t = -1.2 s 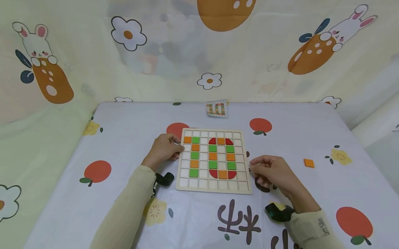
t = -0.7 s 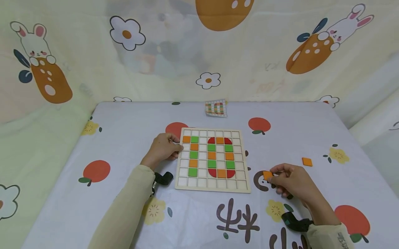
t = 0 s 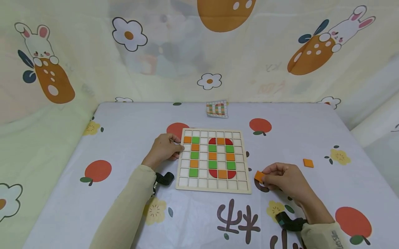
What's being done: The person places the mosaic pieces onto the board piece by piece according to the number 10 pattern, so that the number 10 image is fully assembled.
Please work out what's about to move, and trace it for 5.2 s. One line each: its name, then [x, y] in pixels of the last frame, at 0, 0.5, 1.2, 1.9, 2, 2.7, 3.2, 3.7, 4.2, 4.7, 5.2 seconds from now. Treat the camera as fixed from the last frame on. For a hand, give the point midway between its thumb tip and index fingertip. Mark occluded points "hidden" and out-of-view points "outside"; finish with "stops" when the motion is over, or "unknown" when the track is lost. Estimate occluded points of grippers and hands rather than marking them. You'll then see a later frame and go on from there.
orange square mosaic tile: [259, 176] [234, 176] [197, 172] [184, 170] stops
right hand: [265, 175] [241, 171] [206, 168] [193, 166] [192, 166] [192, 167] [193, 167] [211, 159] [292, 152] [308, 162] [307, 166]

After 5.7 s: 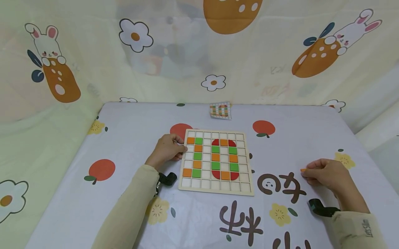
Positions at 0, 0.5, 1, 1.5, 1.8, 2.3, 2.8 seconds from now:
orange square mosaic tile: [304, 171] [303, 173] [262, 167] [216, 169] [208, 172] [207, 173] hidden
right hand: [307, 170] [305, 171] [265, 162] [223, 166] [216, 167] [214, 168] unknown

